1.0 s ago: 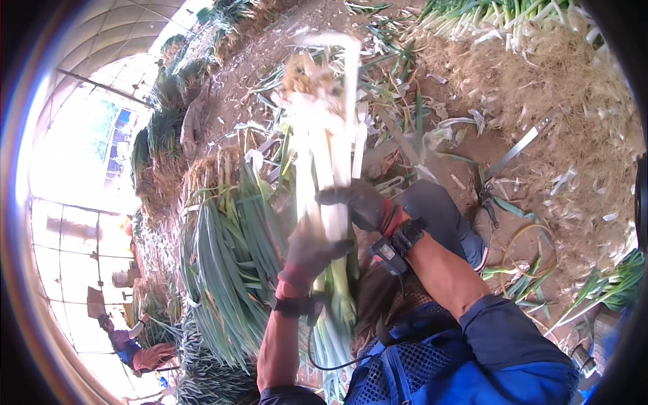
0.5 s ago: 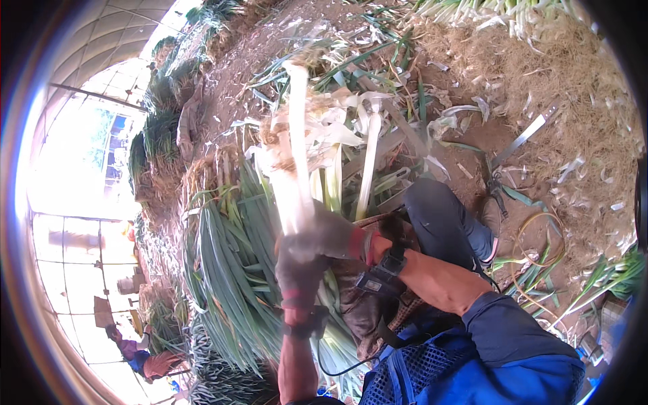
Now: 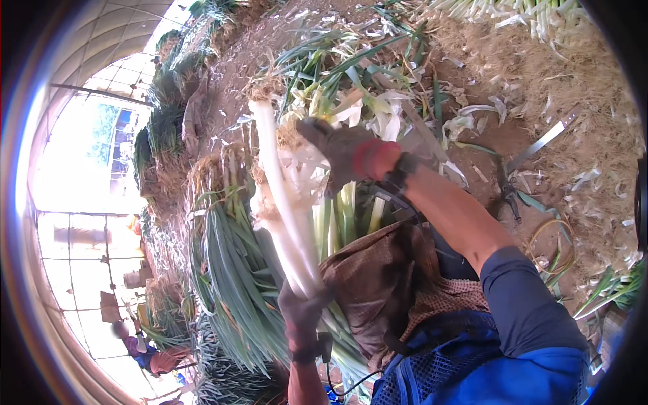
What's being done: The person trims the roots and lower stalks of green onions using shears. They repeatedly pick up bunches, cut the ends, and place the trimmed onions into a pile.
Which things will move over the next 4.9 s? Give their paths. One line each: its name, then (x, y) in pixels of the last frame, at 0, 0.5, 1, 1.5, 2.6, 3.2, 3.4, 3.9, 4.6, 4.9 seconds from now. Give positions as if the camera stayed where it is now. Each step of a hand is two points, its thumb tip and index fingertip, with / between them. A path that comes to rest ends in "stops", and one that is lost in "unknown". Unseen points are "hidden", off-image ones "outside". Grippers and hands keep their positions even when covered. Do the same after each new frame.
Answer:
bunch of peeled green onions: (300, 268) (294, 275) (310, 267) (334, 261) (363, 274) (354, 298) (352, 300) (359, 296) (365, 172) hidden
handful of loose onion skins and leaves: hidden (386, 35) (427, 102) hidden hidden hidden hidden hidden hidden hidden
left hand: (330, 287)/(312, 274) (328, 298)/(312, 286) (336, 289)/(320, 274) (362, 277)/(325, 248) (399, 253)/(361, 232) (388, 271)/(355, 245) (332, 303)/(315, 290) (270, 346)/(265, 344) (499, 248)/(491, 221) unknown
right hand: (329, 188)/(304, 132) (388, 42)/(395, 33) (434, 101)/(416, 80) (308, 133)/(311, 110) (394, 142)/(375, 111) (428, 196)/(411, 197) (426, 202)/(407, 203) (430, 204)/(414, 199) (333, 240)/(320, 224) unknown

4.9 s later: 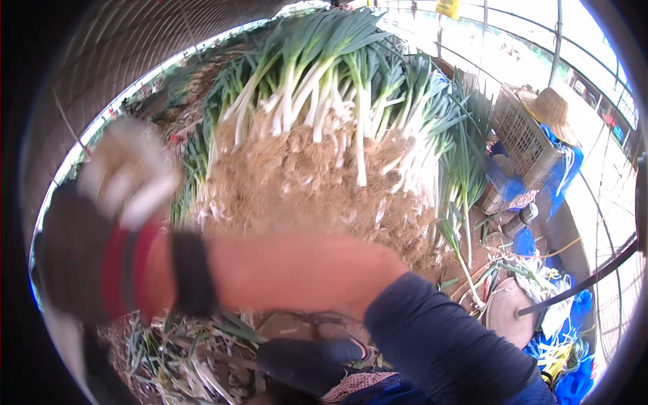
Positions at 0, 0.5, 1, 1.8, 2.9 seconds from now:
bunch of peeled green onions: (119, 197) (411, 103) (412, 108) hidden hidden
left hand: (208, 293)/(181, 256) (207, 347)/(198, 338) (221, 394)/(218, 391) outside outside
right hand: (125, 274)/(116, 246) (392, 118)/(396, 117) (386, 128)/(405, 126) (236, 376)/(242, 367) outside

